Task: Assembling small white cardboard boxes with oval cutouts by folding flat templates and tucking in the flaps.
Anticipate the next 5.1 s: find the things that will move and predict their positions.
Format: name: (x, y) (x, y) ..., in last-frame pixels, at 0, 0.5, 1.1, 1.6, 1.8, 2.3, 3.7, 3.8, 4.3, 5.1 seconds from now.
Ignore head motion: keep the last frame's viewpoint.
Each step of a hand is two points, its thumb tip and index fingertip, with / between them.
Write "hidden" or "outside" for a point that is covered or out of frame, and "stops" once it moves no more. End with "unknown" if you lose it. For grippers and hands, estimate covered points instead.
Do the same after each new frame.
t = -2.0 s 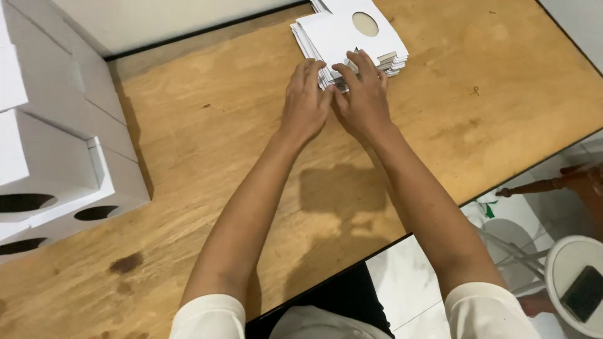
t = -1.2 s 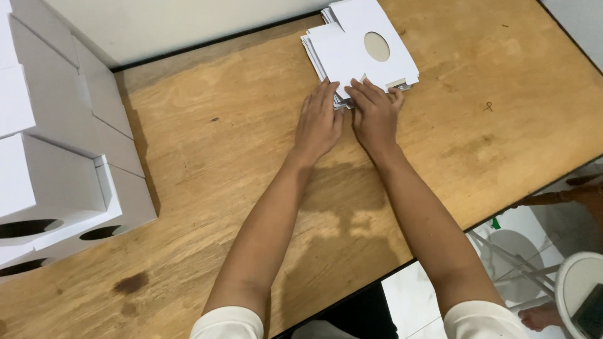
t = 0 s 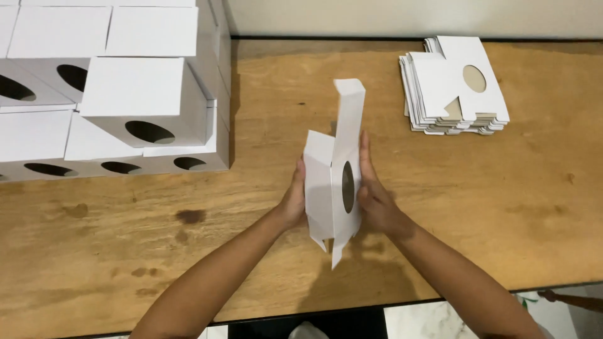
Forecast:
white cardboard box template with oval cutout: (334, 186) (365, 187) (319, 156) (312, 159) stops
left hand: (309, 163)/(327, 144) (342, 178)/(303, 134) (292, 145)/(295, 130) (328, 173)/(327, 148) (334, 167)/(329, 143) (335, 163)/(333, 139) stops
right hand: (362, 190)/(366, 132) (349, 180)/(329, 131) (350, 166)/(351, 150) (338, 139)/(335, 138) (341, 133)/(335, 135) (355, 164)/(346, 159) (357, 178)/(351, 158) (348, 191)/(352, 162) (330, 172)/(344, 134) (336, 201)/(353, 161)

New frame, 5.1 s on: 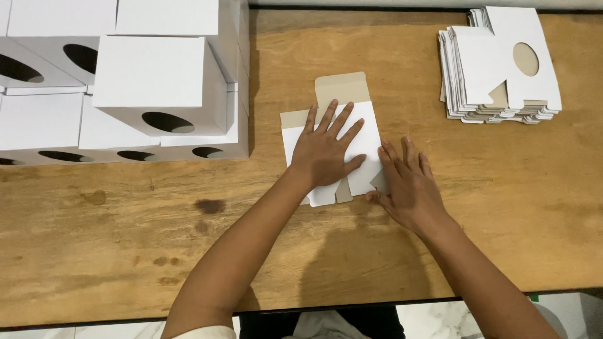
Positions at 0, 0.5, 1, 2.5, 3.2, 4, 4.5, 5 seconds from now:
white cardboard box template with oval cutout: (334, 146) (335, 146) (336, 146) (356, 195) (354, 196) (354, 198) (356, 195) (386, 146)
left hand: (365, 157)/(362, 123) (366, 157)/(363, 123) (367, 153)/(359, 120) (370, 190)/(373, 158) (375, 188)/(375, 151) (372, 191)/(375, 154) (371, 185)/(373, 153) (371, 156)/(364, 135)
right hand: (361, 194)/(381, 150) (366, 204)/(383, 160) (373, 205)/(382, 170) (387, 169)/(387, 147) (392, 197)/(398, 166) (399, 221)/(408, 203) (399, 197)/(405, 170) (433, 135)/(446, 110)

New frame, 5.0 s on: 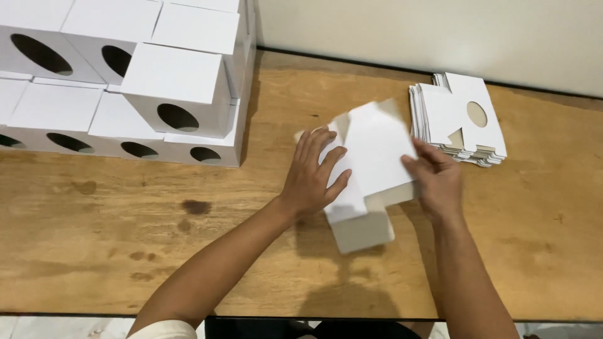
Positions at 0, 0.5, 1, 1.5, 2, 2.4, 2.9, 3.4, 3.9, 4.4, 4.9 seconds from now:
white cardboard box template with oval cutout: (363, 165) (353, 176) (324, 219) (324, 218) (322, 216) (322, 217) (323, 217) (337, 198) (320, 192) (322, 212) (320, 212)
left hand: (349, 170)/(344, 152) (312, 167)/(292, 138) (326, 211)/(333, 183) (331, 197)/(332, 171) (329, 194)/(332, 169) (328, 193)/(332, 170) (329, 194)/(332, 170) (323, 191)/(327, 176) (331, 210)/(320, 183) (344, 228)/(337, 185) (346, 227)/(338, 181)
right hand: (402, 160)/(413, 141) (327, 225)/(314, 204) (348, 200)/(349, 181) (338, 191)/(337, 171) (347, 209)/(348, 184) (357, 230)/(357, 202) (369, 247)/(370, 227) (374, 234)/(367, 202) (358, 183)/(362, 174) (356, 188)/(349, 172) (359, 196)/(348, 175)

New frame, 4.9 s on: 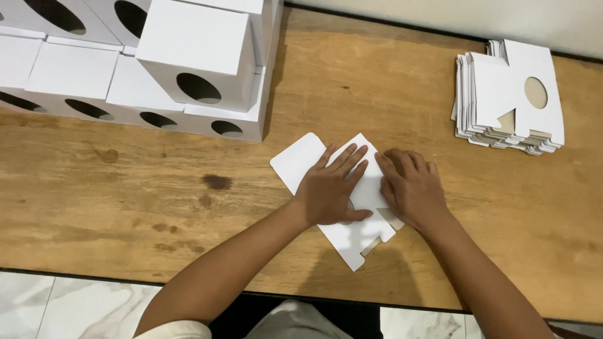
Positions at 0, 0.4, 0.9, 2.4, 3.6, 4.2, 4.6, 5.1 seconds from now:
white cardboard box template with oval cutout: (344, 195) (344, 195) (345, 196) (459, 78) (462, 73) (474, 73) (470, 63) (489, 64)
left hand: (372, 213)/(366, 163) (370, 214)/(365, 165) (370, 218)/(369, 169) (416, 66)/outside (388, 226)/(422, 46) (367, 194)/(424, 65) (392, 198)/(425, 42) (376, 165)/(433, 50)
right hand: (387, 180)/(377, 157) (407, 218)/(401, 193) (400, 211)/(403, 186) (467, 144)/(457, 110) (454, 186)/(540, 56) (467, 212)/(559, 61) (440, 189)/(512, 69) (444, 211)/(562, 65)

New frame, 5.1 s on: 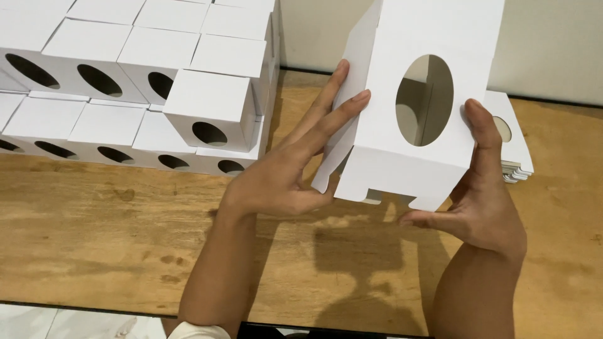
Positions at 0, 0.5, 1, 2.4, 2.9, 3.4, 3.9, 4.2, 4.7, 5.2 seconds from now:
white cardboard box template with oval cutout: (415, 105) (411, 99) (412, 98) (414, 97) (426, 109) (422, 116) (420, 115) (442, 116) (434, 112) (388, 100)
left hand: (346, 183)/(364, 97) (322, 159)/(368, 120) (366, 183)/(368, 120) (365, 165)/(376, 133) (344, 168)/(384, 135) (373, 173)/(365, 112) (379, 165)/(369, 99) (381, 237)/(378, 119) (370, 180)/(359, 79) (345, 151)/(331, 92)
right hand: (409, 221)/(469, 104) (407, 215)/(478, 96) (409, 222)/(453, 105) (404, 167)/(408, 121) (399, 173)/(392, 157) (394, 191)/(393, 162) (384, 190)/(386, 171) (385, 180)/(385, 167) (375, 174)/(368, 171) (400, 193)/(391, 180)

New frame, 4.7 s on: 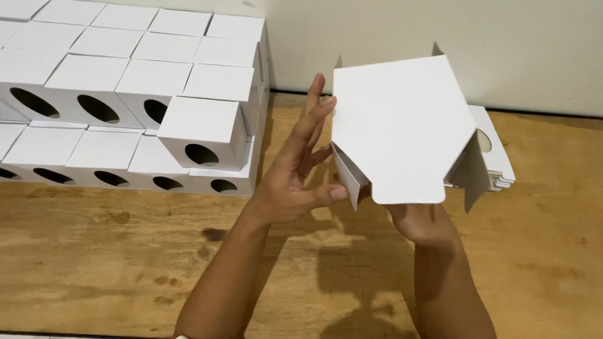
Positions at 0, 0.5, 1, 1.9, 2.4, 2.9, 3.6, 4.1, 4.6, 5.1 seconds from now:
white cardboard box template with oval cutout: (403, 127) (362, 118) (390, 161) (371, 162) (362, 171) (386, 161) (386, 144) (386, 146) (371, 146) (363, 125)
left hand: (348, 191)/(331, 101) (323, 165)/(306, 113) (365, 201)/(370, 144) (342, 163)/(350, 127) (348, 160)/(348, 121) (366, 181)/(364, 122) (350, 178)/(375, 134) (354, 162)/(370, 128) (333, 152)/(321, 116) (350, 164)/(323, 96)
right hand: (357, 186)/(351, 184) (382, 203)/(373, 192) (419, 211)/(434, 160) (417, 215)/(410, 161) (417, 191)/(370, 178) (408, 174)/(434, 136) (411, 157)/(470, 131) (419, 160)/(463, 134) (409, 177)/(446, 143) (361, 198)/(402, 144)

